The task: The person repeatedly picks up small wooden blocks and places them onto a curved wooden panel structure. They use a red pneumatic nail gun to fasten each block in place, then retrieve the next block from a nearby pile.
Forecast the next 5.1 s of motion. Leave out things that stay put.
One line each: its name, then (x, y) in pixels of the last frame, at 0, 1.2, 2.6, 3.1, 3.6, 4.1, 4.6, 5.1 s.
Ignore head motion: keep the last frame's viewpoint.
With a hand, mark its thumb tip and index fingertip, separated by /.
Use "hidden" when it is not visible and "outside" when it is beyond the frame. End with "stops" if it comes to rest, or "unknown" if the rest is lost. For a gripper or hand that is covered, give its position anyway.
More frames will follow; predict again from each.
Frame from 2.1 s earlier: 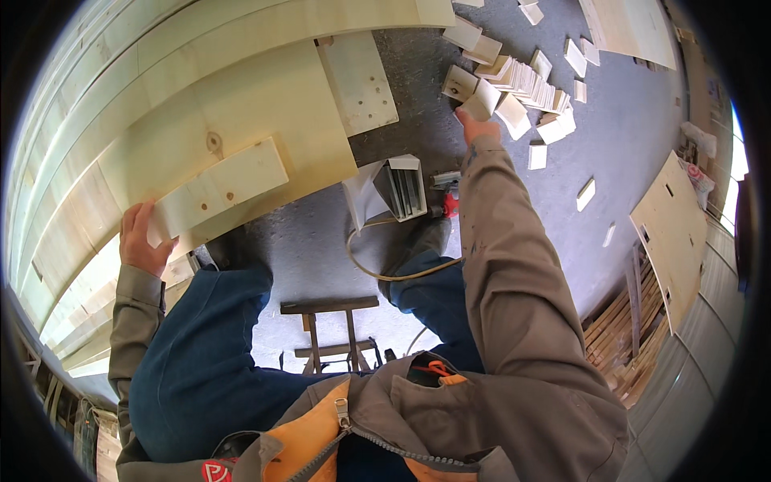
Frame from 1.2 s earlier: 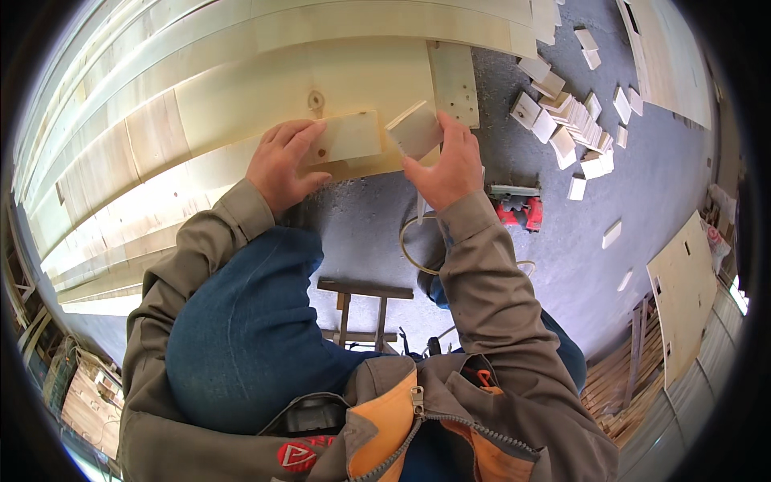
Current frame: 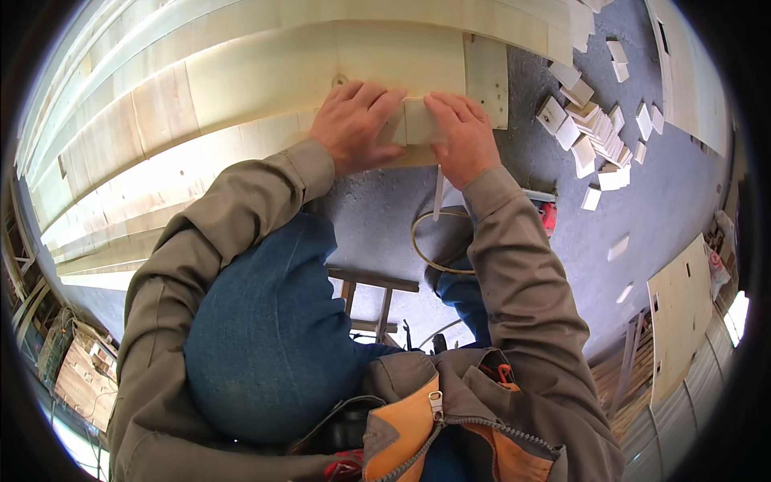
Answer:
left hand: (395, 147)/(405, 94) (396, 143)/(402, 98) (362, 121)/(377, 99) (368, 124)/(383, 100) (382, 137)/(389, 96) (396, 150)/(400, 93) (402, 147)/(405, 98) (398, 144)/(400, 98)
right hand: (437, 143)/(429, 100) (456, 158)/(460, 106) (451, 146)/(445, 114) (438, 117)/(449, 83) (437, 143)/(439, 98) (436, 145)/(437, 99) (437, 143)/(437, 98) (480, 142)/(508, 105)

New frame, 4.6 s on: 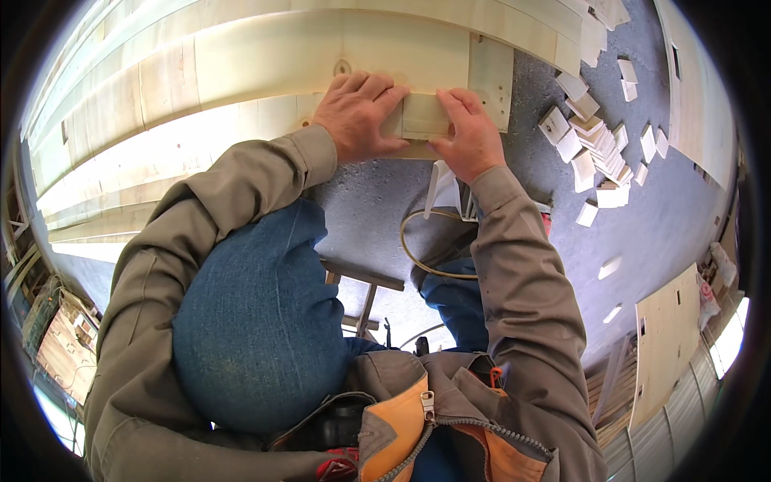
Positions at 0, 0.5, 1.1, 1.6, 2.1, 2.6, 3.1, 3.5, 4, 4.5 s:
red pneumatic nail gun: (545, 218) (545, 218) (545, 218) (528, 226) (554, 248) (269, 260) (357, 152) (370, 134) (383, 137) (389, 138)
right hand: (434, 140)/(439, 94) (479, 142)/(510, 109) (516, 225)/(507, 236) (520, 216)/(515, 219) (564, 230)/(562, 223) (434, 215)/(447, 201) (382, 218)/(396, 199) stops

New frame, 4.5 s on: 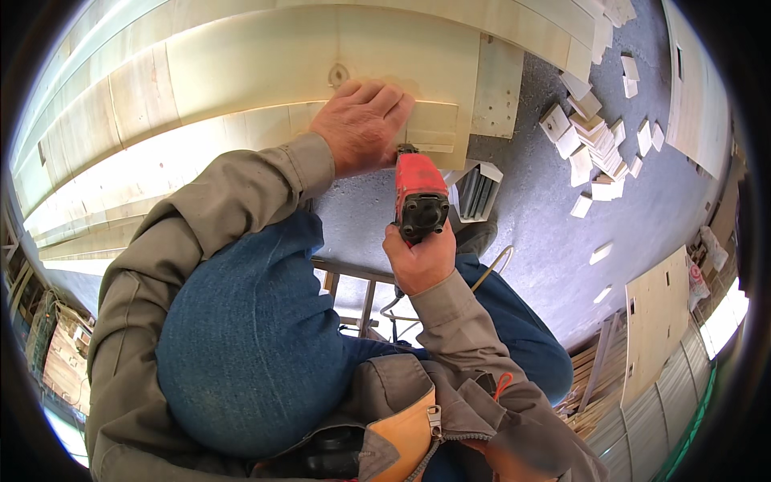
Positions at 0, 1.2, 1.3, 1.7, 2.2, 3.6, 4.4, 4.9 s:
red pneumatic nail gun: (420, 199) (439, 188) (439, 181) (431, 166) (426, 165) (420, 181) stops
left hand: (398, 149)/(410, 99) (394, 152)/(409, 99) (394, 151)/(409, 99) (389, 151)/(410, 100) (390, 152)/(407, 103) (390, 145)/(409, 101) (436, 104)/(457, 106) (437, 106)/(450, 104)
right hand: (388, 234)/(400, 204) (404, 228)/(415, 202) (404, 222)/(413, 196) (397, 208)/(406, 179) (394, 204)/(404, 172) (392, 217)/(402, 183) stops

